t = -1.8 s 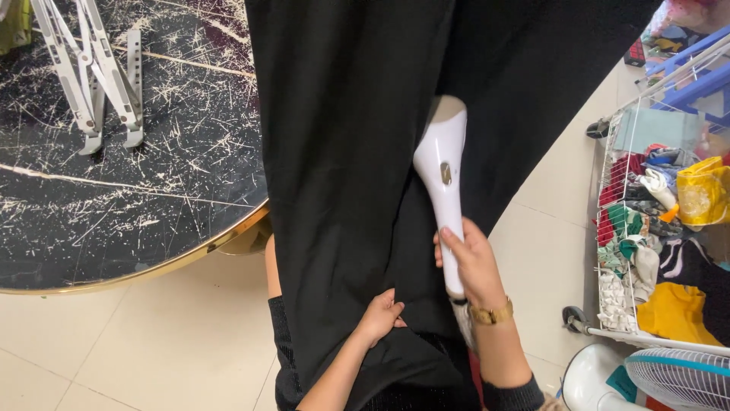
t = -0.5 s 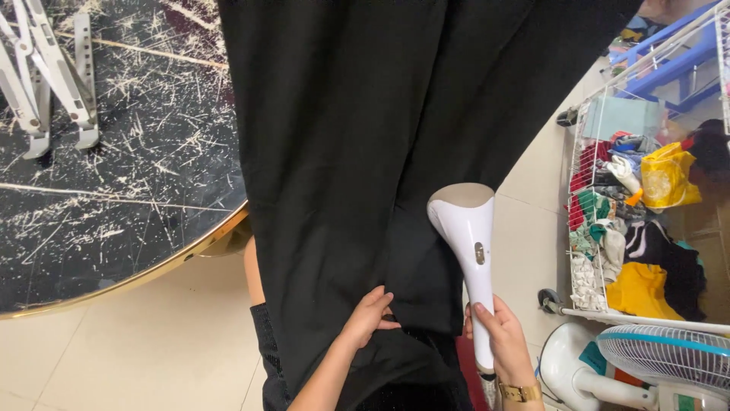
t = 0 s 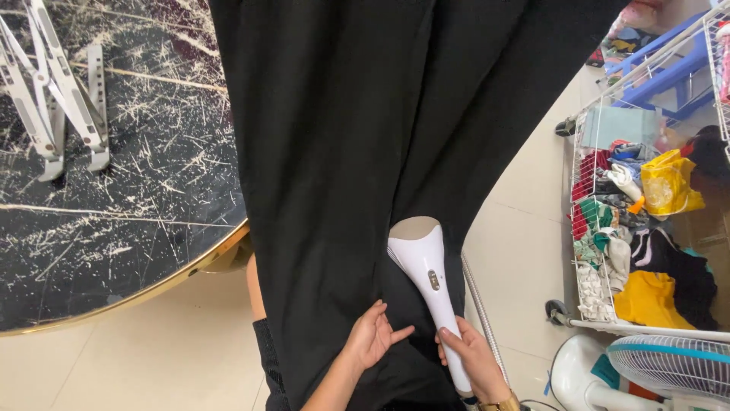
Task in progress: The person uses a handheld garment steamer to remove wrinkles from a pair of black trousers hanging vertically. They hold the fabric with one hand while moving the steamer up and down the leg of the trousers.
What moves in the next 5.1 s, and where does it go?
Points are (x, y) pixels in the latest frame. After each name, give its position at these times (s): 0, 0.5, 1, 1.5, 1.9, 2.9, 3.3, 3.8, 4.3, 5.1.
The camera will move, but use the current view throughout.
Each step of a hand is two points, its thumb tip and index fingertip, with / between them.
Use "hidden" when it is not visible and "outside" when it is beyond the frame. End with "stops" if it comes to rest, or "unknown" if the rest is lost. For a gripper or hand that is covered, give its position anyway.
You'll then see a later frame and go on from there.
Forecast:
white handheld garment steamer: (431, 283) (454, 260) (438, 282) (456, 203) (479, 135) (434, 276) (443, 235) (505, 134) (490, 168) (466, 271)
black trousers: (382, 154) (389, 145) (383, 145) (384, 140) (383, 140) (386, 135) (381, 137) (384, 136) (384, 140) (378, 153)
left hand: (387, 300)/(377, 301) (427, 318)/(429, 308) (419, 313)/(410, 315) (413, 311)/(416, 302) (407, 308)/(414, 303) stops
right hand: (440, 328)/(435, 323) (455, 305)/(449, 302) (446, 326)/(442, 327) (461, 254)/(452, 262) (471, 195)/(465, 198) (441, 317)/(439, 321) (447, 281)/(442, 290) (498, 197)/(490, 198) (483, 221)/(478, 226) (472, 314)/(468, 316)

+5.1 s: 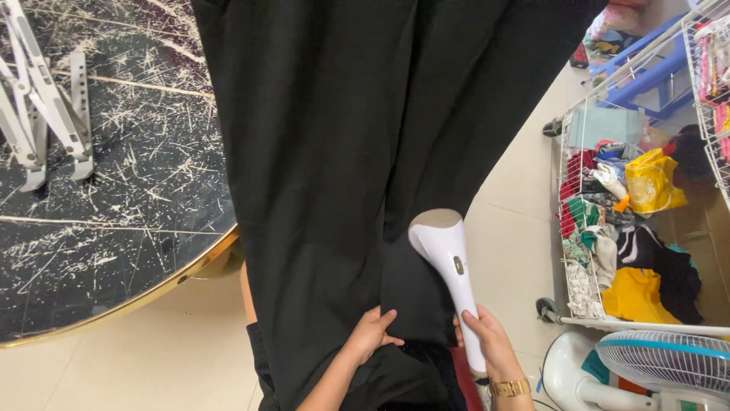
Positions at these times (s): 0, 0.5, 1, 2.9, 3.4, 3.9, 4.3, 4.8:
white handheld garment steamer: (454, 269) (489, 185) (503, 163) (371, 292) (366, 298) (372, 301) (398, 287) (418, 285)
black trousers: (365, 154) (365, 149) (364, 149) hidden hidden (340, 126) (331, 115) (332, 125)
right hand: (461, 312)/(457, 313) (491, 235)/(481, 229) (504, 226)/(487, 209) (385, 341)/(383, 326) (381, 350)/(378, 332) (393, 353)/(387, 338) (420, 343)/(414, 324) (433, 332)/(426, 322)

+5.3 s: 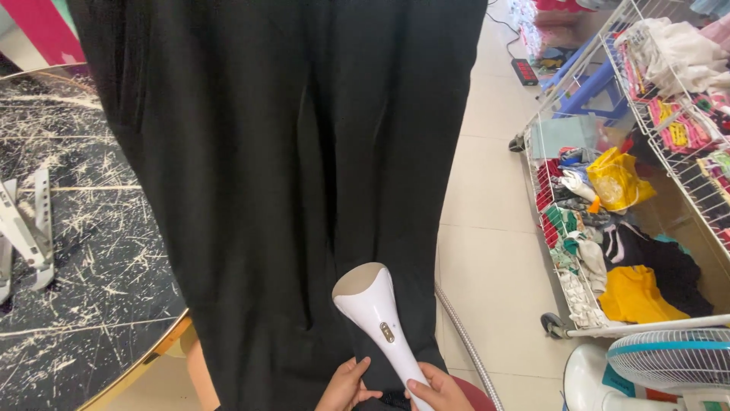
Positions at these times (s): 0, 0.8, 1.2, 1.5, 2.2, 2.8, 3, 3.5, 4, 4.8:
white handheld garment steamer: (384, 332) (383, 317) (381, 314) (378, 315) (375, 318) (373, 276) (387, 230) (387, 142) (372, 220) (386, 306)
black trousers: (297, 183) (313, 185) (319, 185) (317, 184) (314, 190) (305, 187) (308, 189) (308, 185) (308, 190) (315, 190)
left hand: (371, 354)/(370, 363) (367, 358)/(372, 367) (365, 363)/(377, 362) (371, 374)/(376, 363) (368, 371)/(368, 375) (368, 374)/(375, 365) (369, 371)/(374, 363) (368, 374)/(374, 364) (365, 372)/(373, 368) (366, 369)/(377, 369)
right hand: (407, 378)/(401, 371) (404, 368)/(397, 361) (399, 365)/(394, 368) (398, 365)/(393, 371) (394, 367)/(388, 364) (387, 328)/(388, 327) (395, 288)/(394, 286) (387, 212)/(388, 209) (377, 274)/(378, 275) (395, 357)/(397, 349)

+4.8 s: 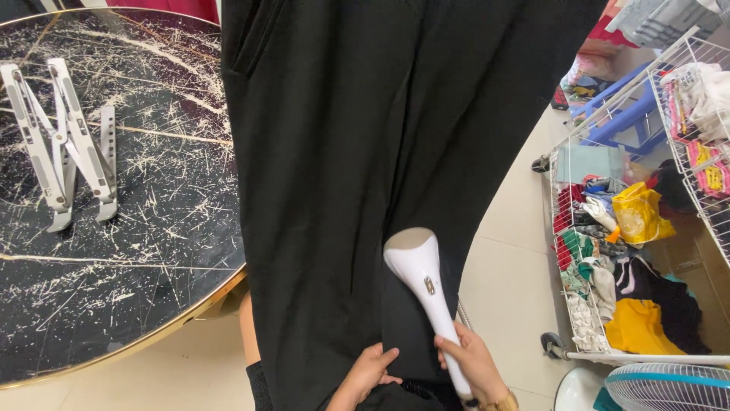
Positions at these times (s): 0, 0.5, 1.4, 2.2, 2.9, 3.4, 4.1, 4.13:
white handheld garment steamer: (428, 290) (466, 165) (460, 212) (434, 309) (459, 245) (479, 212) (442, 287) (444, 284)
right hand: (434, 338)/(434, 331) (463, 221)/(459, 224) (458, 263)/(457, 260) (442, 357)/(440, 347) (461, 291)/(458, 290) (476, 260)/(474, 261) (448, 333)/(445, 324) (450, 330)/(447, 323)

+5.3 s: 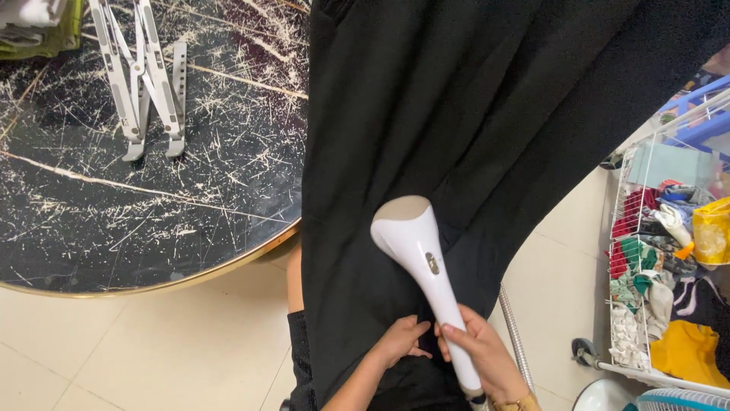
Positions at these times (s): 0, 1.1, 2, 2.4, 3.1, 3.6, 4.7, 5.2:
white handheld garment steamer: (428, 268) (482, 128) (411, 262) (416, 307) (427, 317) (423, 291) (518, 123) (606, 46)
black trousers: (451, 148) (420, 167) (441, 159) (436, 167) (435, 170) (436, 169) (428, 163) (442, 155)
left hand: (432, 320)/(416, 327) (429, 319)/(431, 322) (427, 316)/(435, 326) (429, 316)/(437, 325) (429, 319)/(436, 324) (432, 318)/(437, 321) (430, 321)/(432, 328) (424, 320)/(413, 316)
right hand: (441, 326)/(437, 316) (480, 201)/(477, 197) (426, 320)/(422, 308) (433, 361)/(426, 352) (444, 371)/(438, 361) (439, 344)/(431, 335) (519, 191)/(501, 177) (573, 116)/(564, 106)

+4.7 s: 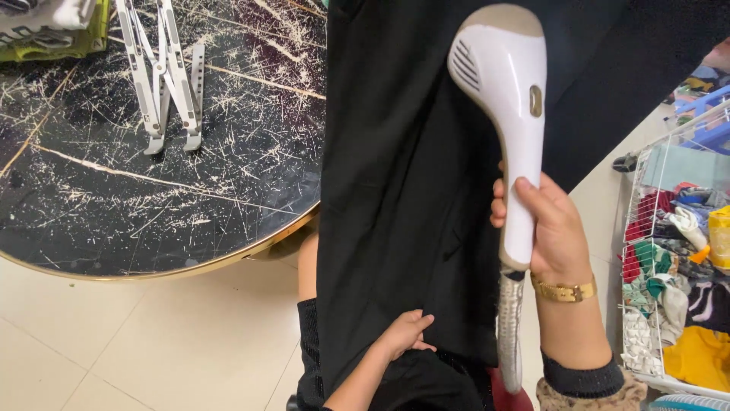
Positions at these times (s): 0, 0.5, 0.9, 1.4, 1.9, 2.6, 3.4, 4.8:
white handheld garment steamer: (517, 114) (600, 35) (625, 13) (495, 78) (435, 186) (385, 301) (383, 262) (380, 289)
black trousers: (433, 160) (448, 152) (453, 148) (442, 147) (479, 132) (447, 154) (449, 158) (454, 152)
left hand: (433, 315)/(436, 323) (428, 315)/(417, 312) (432, 316)/(419, 313) (431, 317)/(419, 314) (432, 316)/(424, 314) (431, 318)/(439, 328) (438, 310)/(442, 323) (440, 316)/(446, 321)
right hand: (518, 180)/(502, 168) (568, 104)/(561, 95) (589, 84)/(582, 79) (491, 157)/(481, 150) (447, 248)/(443, 248) (413, 353)/(411, 358) (409, 314)/(403, 318) (409, 348)/(402, 341)

